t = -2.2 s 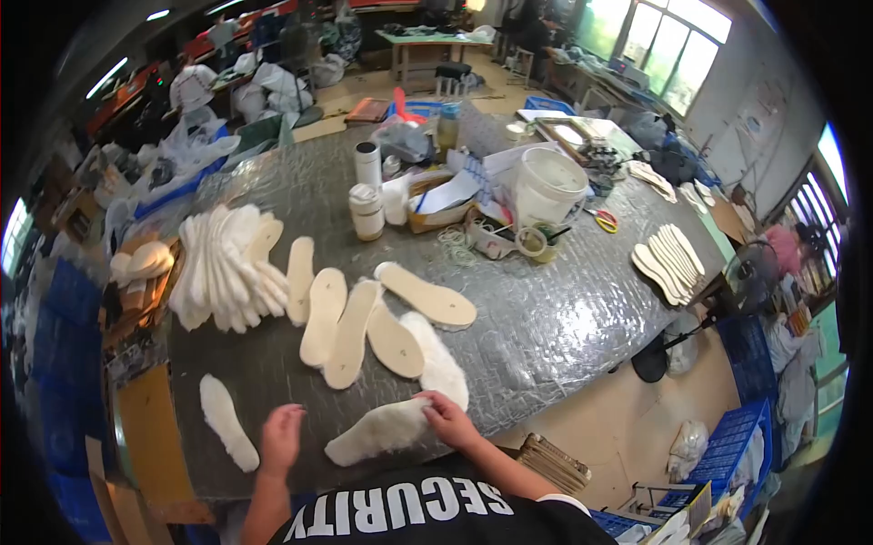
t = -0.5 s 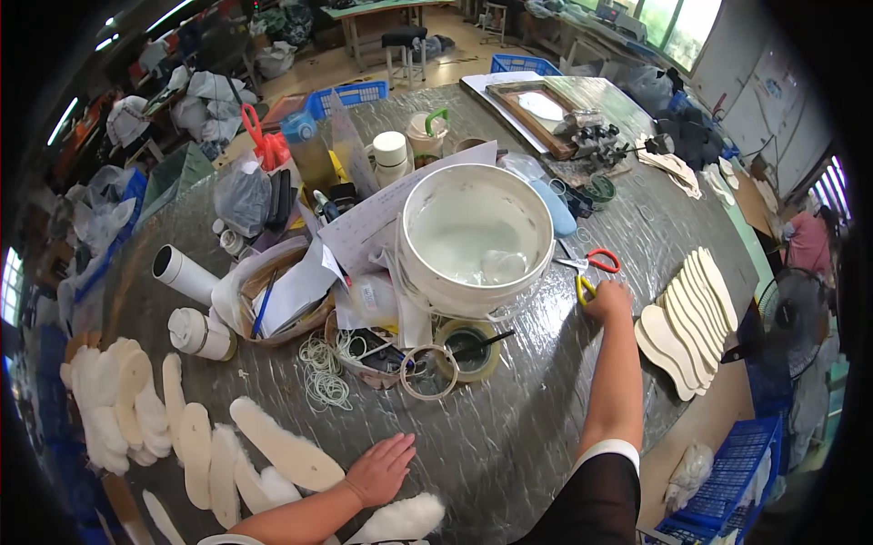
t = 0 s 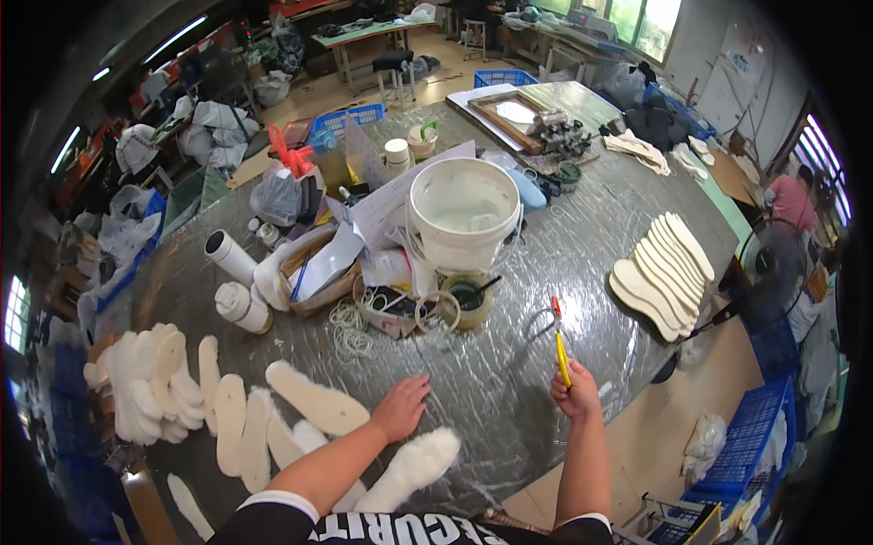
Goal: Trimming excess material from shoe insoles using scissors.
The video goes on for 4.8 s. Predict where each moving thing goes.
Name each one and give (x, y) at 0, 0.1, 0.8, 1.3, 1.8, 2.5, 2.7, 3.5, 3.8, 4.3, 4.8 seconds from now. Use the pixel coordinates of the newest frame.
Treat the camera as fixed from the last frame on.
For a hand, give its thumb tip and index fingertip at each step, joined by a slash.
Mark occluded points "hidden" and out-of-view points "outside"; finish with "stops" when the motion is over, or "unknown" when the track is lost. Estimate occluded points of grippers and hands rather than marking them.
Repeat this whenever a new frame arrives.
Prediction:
red and yellow handled scissors: (561, 341) (542, 382) (290, 507) (248, 522) outside (235, 544) outside outside outside stops
white fleece insole: (412, 470) (412, 470) (412, 470) (419, 458) (365, 504) (294, 513) (279, 507) (279, 499) (291, 477) (294, 473) (288, 483)
left hand: (421, 409)/(425, 390) (431, 412)/(433, 393) (318, 508)/(322, 511) (263, 529)/(259, 531) outside outside/(251, 524) (255, 544)/(233, 521) outside/(229, 526) outside outside outside/(256, 544)
right hand: (561, 364)/(556, 363) (548, 407)/(537, 407) (351, 520)/(360, 521) (449, 438)/(461, 425) (372, 486)/(381, 475) (300, 495)/(299, 482) (281, 506)/(282, 495) (275, 523)/(263, 499) (285, 507)/(276, 479) (282, 504)/(279, 470) (278, 513)/(273, 482)

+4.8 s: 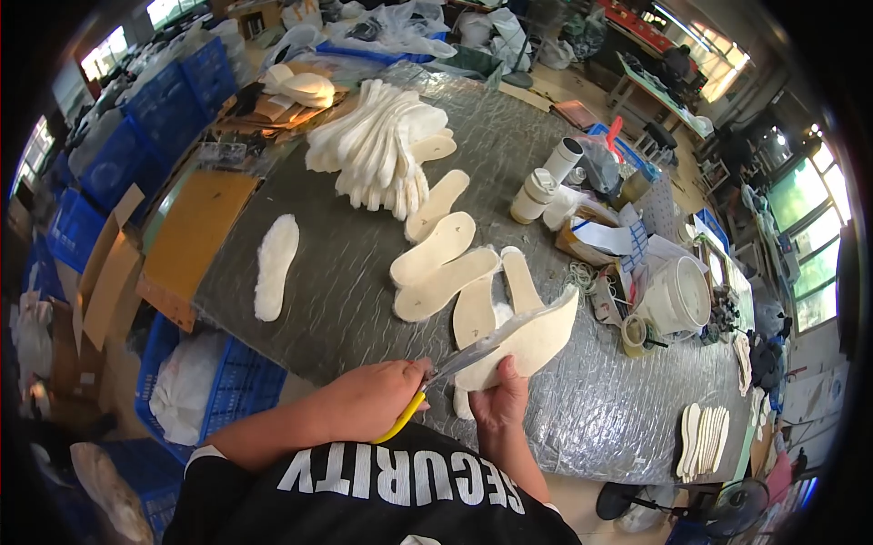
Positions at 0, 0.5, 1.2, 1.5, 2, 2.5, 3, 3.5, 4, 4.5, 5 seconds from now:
red and yellow handled scissors: (430, 380) (429, 377) (426, 378) (396, 329) (381, 295) (400, 320) (382, 326) (315, 290) (275, 297) (248, 286) (289, 314)
white fleece insole: (522, 343) (519, 343) (510, 344) (499, 344) (486, 348) (469, 345) (440, 341) (358, 341) (334, 306) (326, 300) hidden
white fleece insole: (276, 267) (276, 267) (276, 267) (276, 267) (276, 267) (276, 267) (276, 267) (276, 267) (283, 252) (276, 276) (325, 295)
left hand: (424, 406)/(422, 368) (424, 403)/(418, 366) (421, 400)/(419, 360) (413, 356)/(413, 335) (404, 318)/(395, 295) (425, 341)/(420, 320) (401, 345)/(403, 308) (339, 313)/(329, 292) (279, 303)/(268, 293) (253, 292)/(251, 277) (290, 321)/(290, 305)
right hand: (509, 360)/(509, 332) (504, 356)/(505, 329) (492, 357)/(499, 331) (489, 354)/(493, 330) (481, 358)/(480, 334) (475, 347)/(462, 330) (457, 340)/(428, 331) (367, 363)/(371, 342) (336, 327)/(358, 299) (333, 318)/(358, 297) (338, 324)/(352, 300)

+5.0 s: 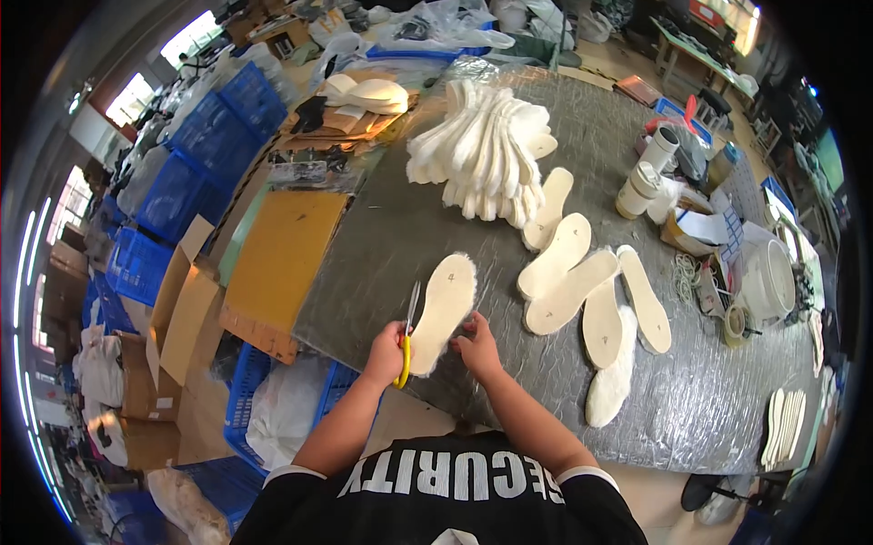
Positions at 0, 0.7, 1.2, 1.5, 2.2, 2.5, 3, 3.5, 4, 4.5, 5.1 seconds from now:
red and yellow handled scissors: (406, 337) (411, 337) (499, 372) (522, 376) (587, 348) (594, 328) (555, 326) (588, 356) (563, 396) (551, 411) (544, 413)
white fleece insole: (612, 373) (612, 373) (612, 373) (598, 374) (597, 373) (600, 379) (642, 371) (615, 390) (612, 409) (596, 405) (593, 406)
left hand: (408, 343)/(407, 327) (426, 352)/(417, 336) (510, 389)/(506, 374) (533, 393)/(528, 378) (592, 370)/(593, 338) (602, 351)/(595, 323) (564, 332)/(565, 326) (592, 382)/(594, 350) (571, 408)/(569, 380) (546, 423)/(548, 397) (541, 427)/(540, 401)
right hand: (458, 341)/(469, 314) (715, 541)/outside (673, 378)/(684, 355) (601, 386)/(607, 378) (582, 398)/(572, 407) (601, 405)/(593, 377) (644, 376)/(636, 355) (606, 401)/(620, 386) (619, 394)/(615, 374) (600, 394)/(596, 380) (585, 400)/(582, 389)

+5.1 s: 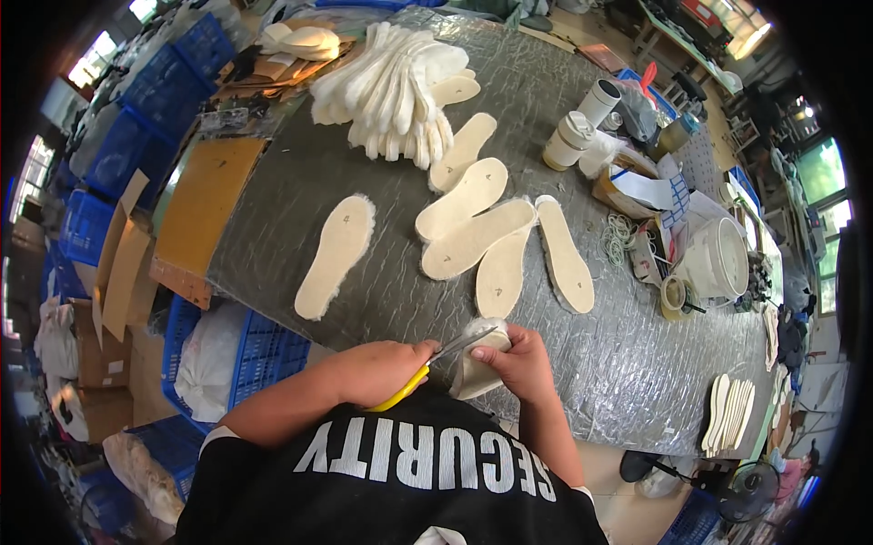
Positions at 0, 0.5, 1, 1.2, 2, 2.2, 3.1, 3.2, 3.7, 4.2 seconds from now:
red and yellow handled scissors: (428, 362) (417, 366) (411, 367) (405, 369) (387, 375) (389, 374) (395, 371) (394, 371) (375, 380) (345, 383)
white fleece insole: (479, 360) (472, 363) (460, 366) (456, 368) (443, 371) (446, 370) (443, 370) (442, 370) (435, 376) (465, 357)
left hand: (423, 377)/(427, 349) (409, 383)/(419, 356) (398, 379)/(411, 346) (390, 379)/(403, 349) (382, 387)/(393, 353) (385, 387)/(392, 348) (393, 382)/(397, 356) (389, 378)/(398, 345) (370, 400)/(378, 382) (343, 409)/(362, 384)
right hand: (472, 352)/(472, 340) (465, 356)/(463, 349) (450, 361)/(450, 355) (447, 362)/(449, 359) (440, 372)/(437, 366) (441, 367)/(438, 361) (436, 365)/(437, 364) (435, 365)/(437, 365) (433, 376)/(433, 372) (462, 352)/(459, 348)

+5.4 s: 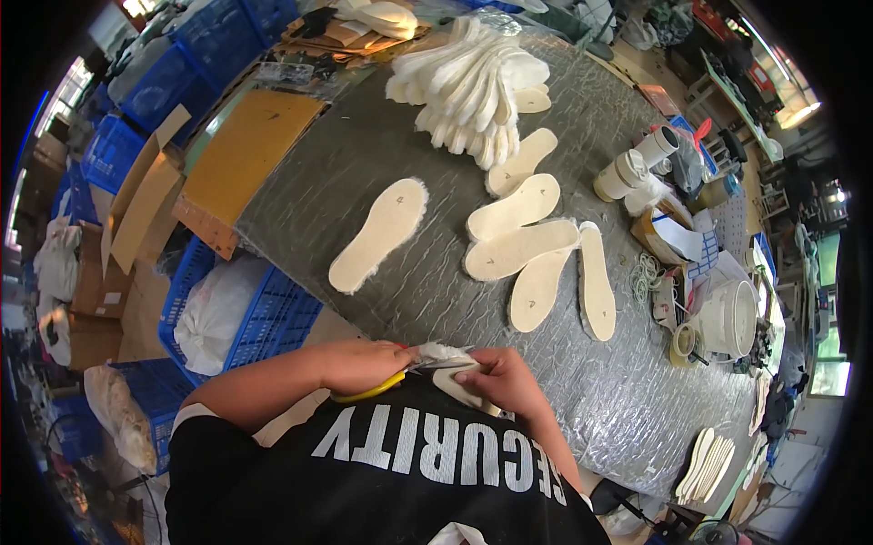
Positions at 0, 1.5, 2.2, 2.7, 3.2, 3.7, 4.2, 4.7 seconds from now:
red and yellow handled scissors: (406, 371) (402, 374) (398, 338) (349, 287) (312, 282) (298, 278) (425, 292) (185, 193)
white fleece insole: (460, 380) (445, 382) (457, 374) (422, 340) (378, 224) stops
small white fleece scrap: hidden (431, 353) (431, 288) (431, 288) (452, 280) (469, 273) (428, 285) (190, 174)
left hand: (404, 371)/(408, 359) (388, 378)/(407, 359) (398, 364)/(406, 342) (371, 316)/(369, 286) (334, 280)/(319, 271) (323, 278)/(308, 271) (433, 306)/(427, 281) (197, 182)/(190, 181)
right hand: (460, 378)/(457, 372) (445, 388)/(454, 376) (456, 377)/(459, 369) (463, 362)/(463, 341) (419, 187)/(426, 176) (472, 293)/(474, 288) (438, 303)/(441, 301) (459, 308)/(460, 305)

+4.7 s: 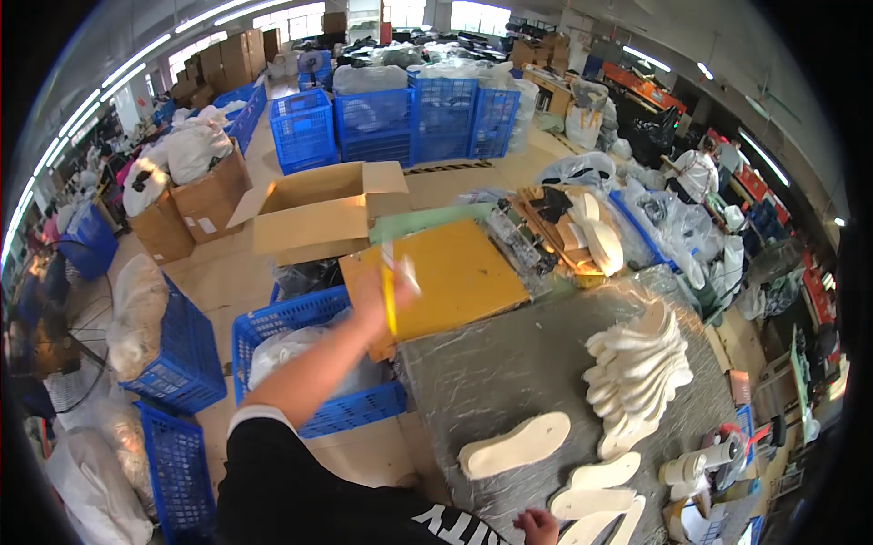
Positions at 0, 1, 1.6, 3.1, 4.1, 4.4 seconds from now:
red and yellow handled scissors: (389, 283) (356, 375) (343, 381) (339, 332) (495, 460) (553, 468)
white fleece insole: (606, 473) (606, 473) (606, 473) (606, 473) (623, 480) (600, 514)
small white fleece scrap: (411, 278) (379, 376) (375, 357) hidden hidden hidden
left hand: (407, 286)/(400, 277) (367, 384)/(367, 376) (358, 387)/(360, 377) (349, 333)/(353, 326) (498, 480)/(506, 459) (559, 485)/(564, 473)
right hand: (524, 518)/(522, 515) (502, 511)/(503, 506) (386, 370)/(385, 370) (507, 421)/(508, 421) (622, 490)/(629, 482) (547, 527)/(554, 530)

